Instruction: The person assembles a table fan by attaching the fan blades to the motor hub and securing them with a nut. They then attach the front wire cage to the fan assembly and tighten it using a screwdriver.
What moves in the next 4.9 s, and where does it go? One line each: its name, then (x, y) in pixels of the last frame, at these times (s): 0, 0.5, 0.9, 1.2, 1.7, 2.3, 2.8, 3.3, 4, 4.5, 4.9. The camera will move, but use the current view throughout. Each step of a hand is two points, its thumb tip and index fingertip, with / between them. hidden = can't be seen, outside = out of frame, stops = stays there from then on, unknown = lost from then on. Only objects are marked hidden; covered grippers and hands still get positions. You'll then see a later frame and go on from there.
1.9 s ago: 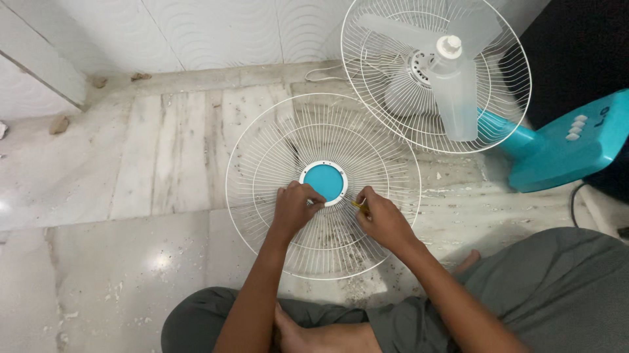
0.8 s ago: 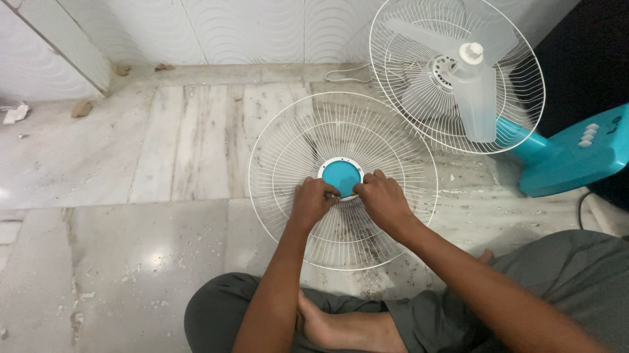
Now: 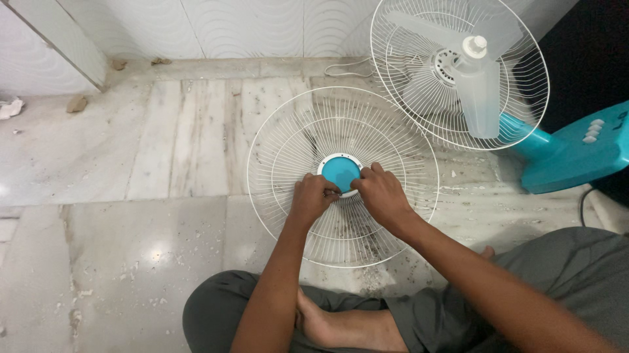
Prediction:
yellow-handled screwdriver: (358, 191) (345, 194) hidden hidden hidden hidden (344, 197) (344, 195) (347, 195) stops
right hand: (366, 189)/(356, 186) (360, 193)/(359, 193) (349, 191)/(355, 191) (350, 188)/(345, 187) (345, 191)/(348, 191) (353, 196)/(347, 189) (364, 198)/(368, 199) (340, 194)/(358, 194) (364, 191)/(370, 189) (355, 198)/(368, 197) (363, 194)/(357, 192)

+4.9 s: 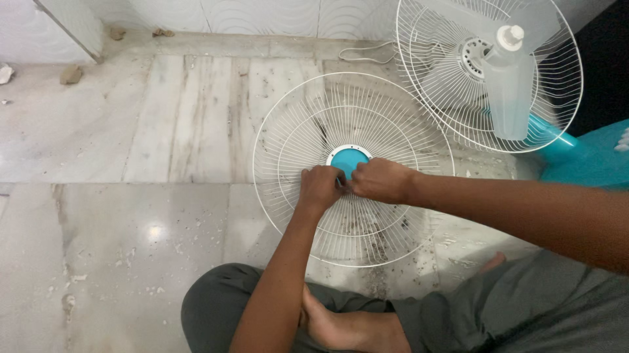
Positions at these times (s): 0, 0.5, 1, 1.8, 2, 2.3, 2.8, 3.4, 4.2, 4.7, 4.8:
yellow-handled screwdriver: (356, 187) (354, 186) (351, 185) (352, 184) (352, 184) (353, 184) (354, 185) (394, 190) (394, 208) (391, 196) (389, 193)
left hand: (348, 192)/(343, 187) (349, 193)/(342, 185) (346, 190)/(342, 184) (346, 189)/(342, 183) (348, 190)/(343, 183) (349, 189)/(343, 183) (349, 192)/(345, 184) (346, 197)/(342, 188) (366, 197)/(360, 188) stops
right hand: (368, 185)/(362, 182) (363, 185)/(363, 187) (353, 182)/(360, 172) (369, 180)/(360, 180) (366, 177)/(360, 174) (361, 188)/(358, 187) (363, 182)/(373, 183) (393, 189)/(404, 187) (393, 211)/(400, 205) (389, 202)/(393, 193) (389, 199)/(391, 190)

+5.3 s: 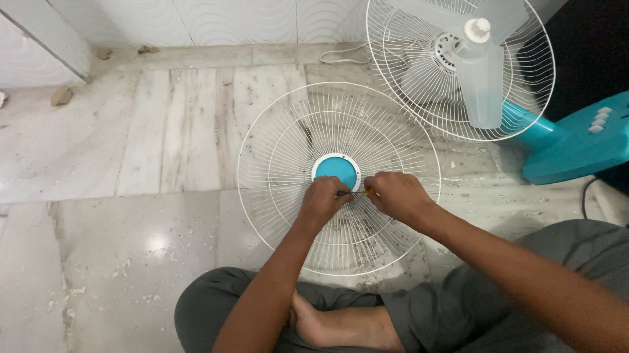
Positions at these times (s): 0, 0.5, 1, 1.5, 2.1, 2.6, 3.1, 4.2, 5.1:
right hand: (370, 197)/(372, 191) (371, 194)/(368, 187) (365, 190)/(368, 186) (361, 186)/(374, 198) (375, 188)/(379, 185) (363, 195)/(371, 198) (375, 201)/(378, 192) (369, 195)/(377, 187) (373, 188)/(379, 187)

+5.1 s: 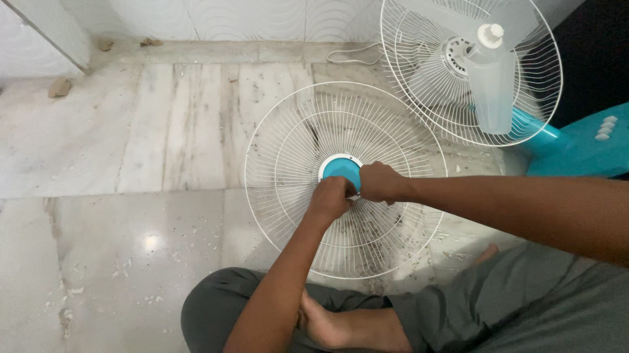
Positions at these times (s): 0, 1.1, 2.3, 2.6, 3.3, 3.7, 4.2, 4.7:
white wire front cage with turquoise cap: (344, 176) (343, 179) (341, 179) (340, 177) (342, 175) (340, 176) (342, 177) (329, 169)
left hand: (353, 205)/(355, 194) (350, 207)/(347, 200) (350, 204)/(345, 199) (350, 206)/(346, 199) (341, 208)/(340, 194) (341, 210)/(344, 198) (340, 211)/(342, 199) (303, 160)/(296, 144)
right hand: (369, 191)/(374, 190) (365, 201)/(370, 194) (366, 196)/(363, 199) (367, 197)/(364, 194) (368, 187)/(371, 190) (373, 191)/(379, 192) (370, 198)/(371, 194) (359, 183)/(367, 183)

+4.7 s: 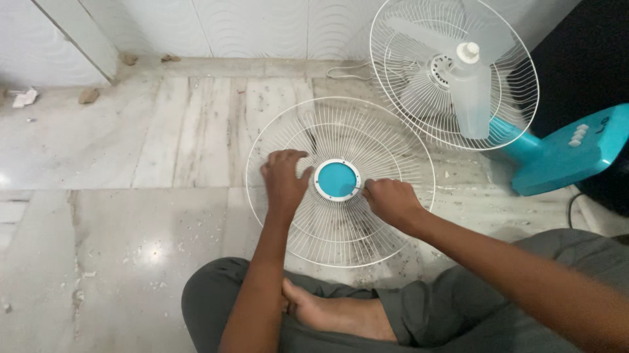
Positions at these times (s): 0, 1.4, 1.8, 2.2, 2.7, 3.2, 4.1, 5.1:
white wire front cage with turquoise cap: (337, 180) (291, 177) (287, 175) (284, 174) (295, 167) (255, 138) (170, 145) (162, 126)
yellow-handled screwdriver: (364, 192) (404, 178) stops
turquoise table fan with blades and rear cage: (473, 95) (473, 95) (473, 95) (473, 95) (473, 95) (473, 95) (443, 85) (338, 107)
left hand: (312, 172)/(306, 156) (199, 181)/(213, 191) (195, 178)/(209, 189) (192, 178)/(207, 188) (201, 177)/(217, 183) (183, 198)/(201, 198) (169, 206)/(190, 217) (214, 158)/(233, 140)
right hand: (366, 195)/(375, 196) (396, 175)/(399, 161) (388, 177)/(388, 172) (386, 176)/(386, 172) (418, 155)/(403, 152) (456, 142)/(452, 145) (431, 148)/(441, 132) (393, 165)/(381, 149)

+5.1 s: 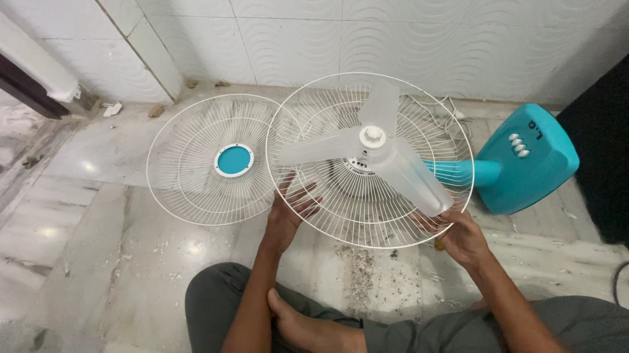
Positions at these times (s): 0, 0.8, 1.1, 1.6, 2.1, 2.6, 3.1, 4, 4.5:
white wire front cage with turquoise cap: (234, 161) (234, 161) (234, 161) (233, 163) (193, 97) (372, 106) (417, 126) (389, 142) (369, 171)
turquoise table fan with blades and rear cage: (396, 163) (419, 172) (423, 169) (419, 162) (430, 184) stops
left hand: (277, 190)/(293, 174) (273, 205)/(287, 219) (246, 218)/(239, 235) (244, 212)/(225, 214) (137, 204)/(127, 191) (201, 181)/(209, 180) (274, 168)/(246, 139) (226, 183)/(260, 170) (216, 136)/(244, 147)
right hand: (445, 213)/(433, 195) (517, 210)/(471, 199) (520, 204)/(477, 193) (514, 196)/(478, 185) (494, 190)/(497, 175) (539, 176)/(461, 158) (520, 187)/(509, 166) (549, 194)/(474, 169) (487, 186)/(463, 178)

